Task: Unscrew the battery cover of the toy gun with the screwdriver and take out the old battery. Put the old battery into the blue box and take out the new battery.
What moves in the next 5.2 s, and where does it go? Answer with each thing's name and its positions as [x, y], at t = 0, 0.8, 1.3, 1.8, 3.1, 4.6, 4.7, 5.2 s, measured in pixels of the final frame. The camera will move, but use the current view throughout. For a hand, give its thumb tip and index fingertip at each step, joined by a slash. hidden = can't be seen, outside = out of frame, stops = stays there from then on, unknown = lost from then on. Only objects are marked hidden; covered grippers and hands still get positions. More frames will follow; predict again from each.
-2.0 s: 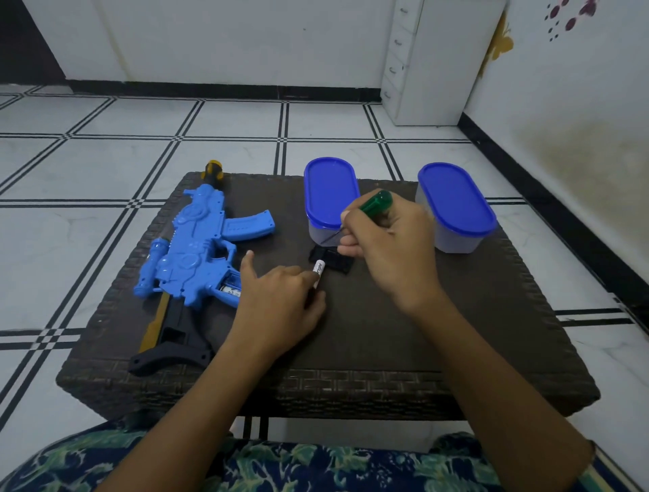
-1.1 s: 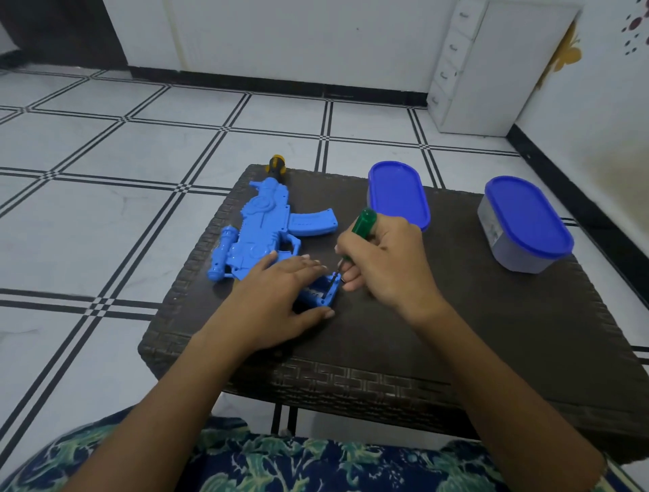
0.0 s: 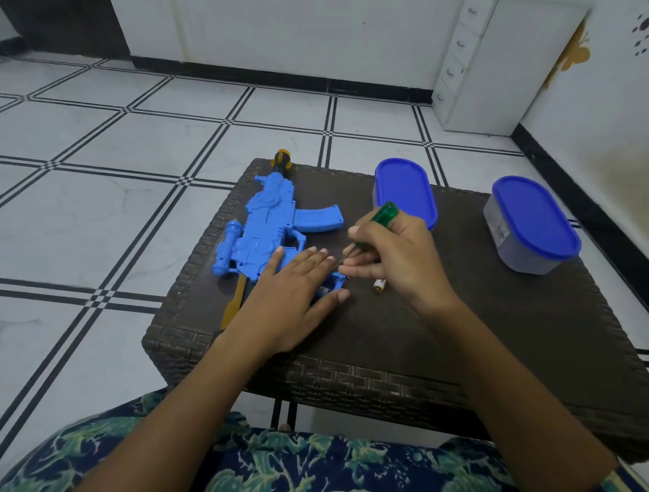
blue toy gun: [264, 231] [264, 232] [266, 229] [265, 235] [270, 233] [314, 185] [317, 182] [309, 183]
green-handled screwdriver: [371, 229] [390, 231] [385, 231] [431, 253] [445, 297] stops
white battery: hidden hidden hidden [358, 275] [360, 272] [353, 260] stops
left hand: [347, 288]/[338, 251] [333, 279]/[337, 266] [319, 268]/[306, 280] [366, 278]/[362, 274] [332, 290]/[318, 269] [252, 258]/[236, 200] [259, 254]/[238, 202] [270, 238]/[237, 211]
right hand: [355, 230]/[353, 238] [378, 224]/[374, 234] [372, 222]/[368, 232] [414, 220]/[418, 251] [347, 275]/[358, 259] [292, 267]/[296, 242] [291, 265]/[297, 234] [280, 263]/[288, 233]

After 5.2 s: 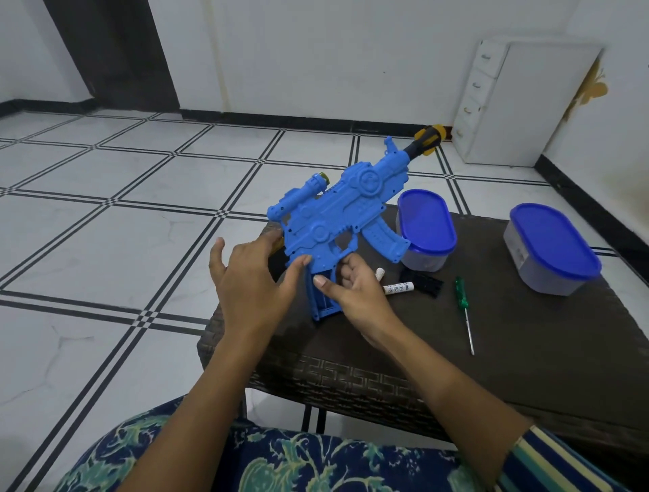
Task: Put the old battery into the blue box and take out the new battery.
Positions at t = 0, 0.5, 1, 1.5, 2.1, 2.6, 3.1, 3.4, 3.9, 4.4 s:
blue toy gun: [340, 210] [342, 210] [338, 209] [331, 208] [333, 208] [323, 208] [325, 209] [324, 209] stops
left hand: [308, 255]/[281, 233] [312, 256]/[284, 234] [310, 256]/[280, 234] [305, 257]/[276, 234] [308, 259]/[279, 235] [300, 257]/[271, 236] [303, 256]/[272, 237] [303, 255]/[271, 236] [304, 256]/[271, 238] [300, 258]/[266, 239]

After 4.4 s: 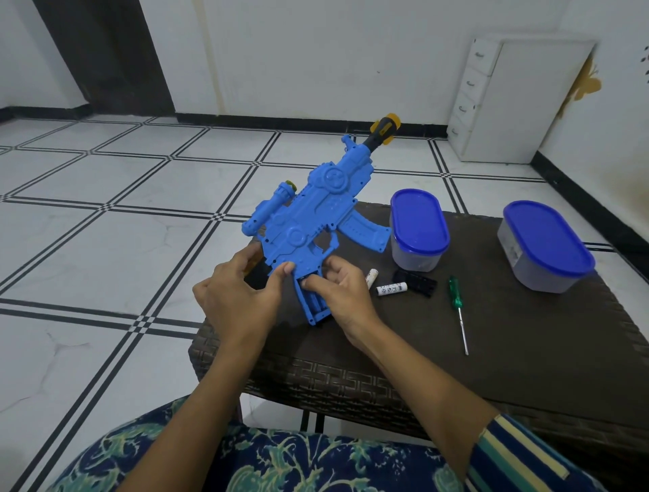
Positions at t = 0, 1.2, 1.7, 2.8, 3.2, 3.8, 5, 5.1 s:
blue toy gun: [310, 212] [311, 212] [311, 211] [311, 213] [308, 213] [309, 214] [296, 228] [296, 229]
right hand: [303, 280]/[303, 259] [303, 280]/[300, 262] [305, 277]/[301, 263] [305, 276]/[300, 262] [305, 277]/[300, 262] [304, 281]/[300, 267] [298, 313]/[303, 282] [298, 312]/[304, 280]

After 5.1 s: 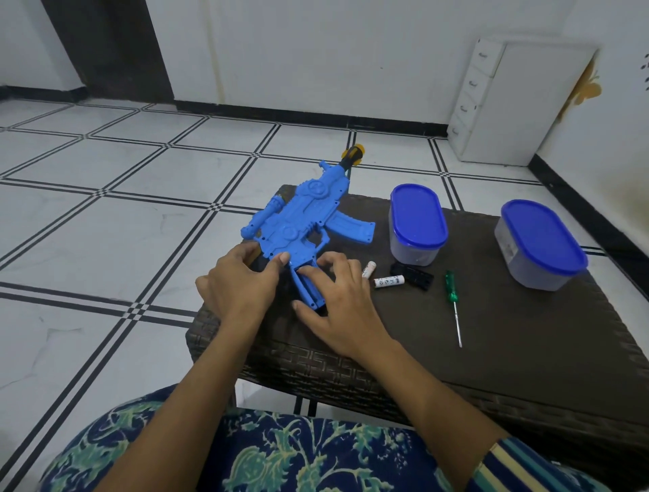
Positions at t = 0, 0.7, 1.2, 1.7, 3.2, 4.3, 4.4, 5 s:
blue toy gun: [297, 218] [296, 232] [301, 237] [298, 238] stops
green-handled screwdriver: [454, 304] [454, 304] [452, 297] [451, 290] [344, 278] [352, 273] [364, 262] [353, 291]
left hand: [283, 246]/[255, 239] [283, 254]/[256, 254] [288, 283]/[280, 252] [279, 291]/[299, 252] [276, 300]/[299, 255] [275, 300]/[299, 256] [276, 299]/[299, 256] [286, 290]/[299, 256]
right hand: [297, 301]/[304, 269] [301, 303]/[305, 287] [417, 261]/[425, 264] [439, 272]/[448, 282] [329, 276]/[328, 276] [340, 277]/[337, 280] [355, 259]/[353, 257] [346, 301]/[346, 302]

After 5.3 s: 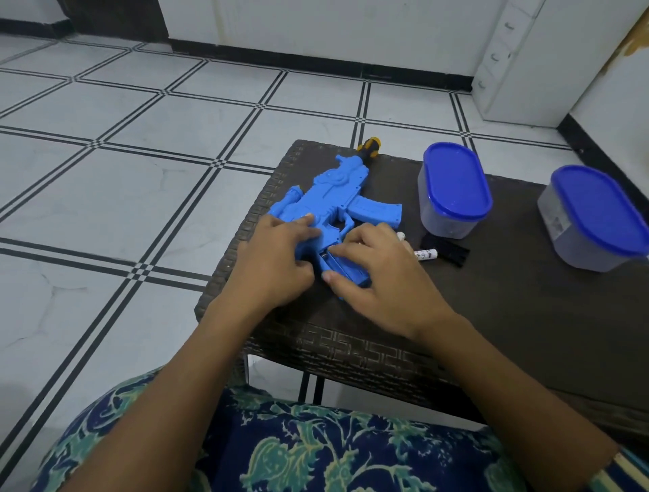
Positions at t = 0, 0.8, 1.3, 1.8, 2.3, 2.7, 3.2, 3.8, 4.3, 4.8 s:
red battery: hidden hidden hidden hidden hidden [329, 262] [332, 266] [336, 272] [332, 266] [328, 260]
right hand: [328, 271]/[330, 254] [326, 277]/[325, 260] [326, 277]/[325, 261] [329, 279]/[331, 258] [327, 280]/[326, 251] [330, 282]/[344, 279] [320, 271]/[326, 271] [322, 273]/[333, 279] [311, 277]/[340, 274] [335, 264]/[332, 258]

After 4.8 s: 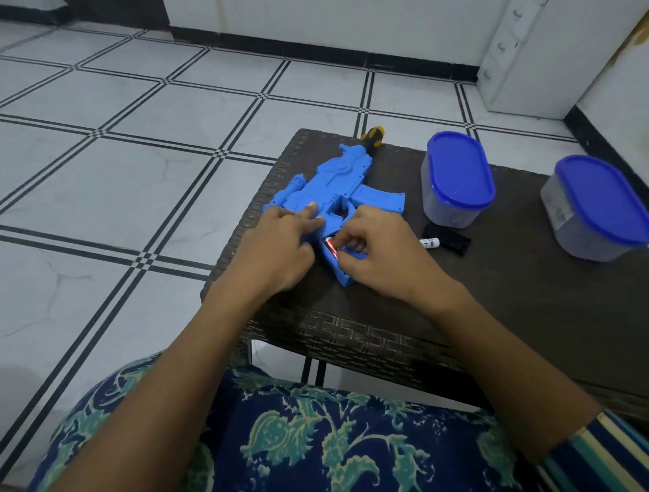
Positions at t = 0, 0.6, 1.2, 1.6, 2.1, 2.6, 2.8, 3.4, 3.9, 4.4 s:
red battery: [332, 246] [331, 242] [348, 236] [423, 263] [434, 273] [429, 266] [428, 264] [423, 255] stops
plastic box with blue lid: [597, 207] [597, 207] [597, 207] [597, 207] [597, 207] [597, 207] [591, 208] [578, 206] [568, 223] [556, 220]
left hand: [303, 243]/[324, 215] [306, 243]/[324, 214] [314, 245]/[326, 218] [393, 257]/[394, 227] [439, 278]/[445, 260] [476, 271]/[474, 252] [509, 276]/[506, 253] [585, 238]/[604, 208] [601, 249]/[587, 235] [602, 263]/[560, 248]
right hand: [338, 251]/[335, 245] [317, 240]/[339, 240] [352, 223]/[356, 232] [434, 276]/[438, 266] [452, 279]/[449, 270] [580, 240]/outside [574, 246]/outside [566, 235]/[648, 214] [565, 266]/[625, 230] [556, 263]/[604, 223]

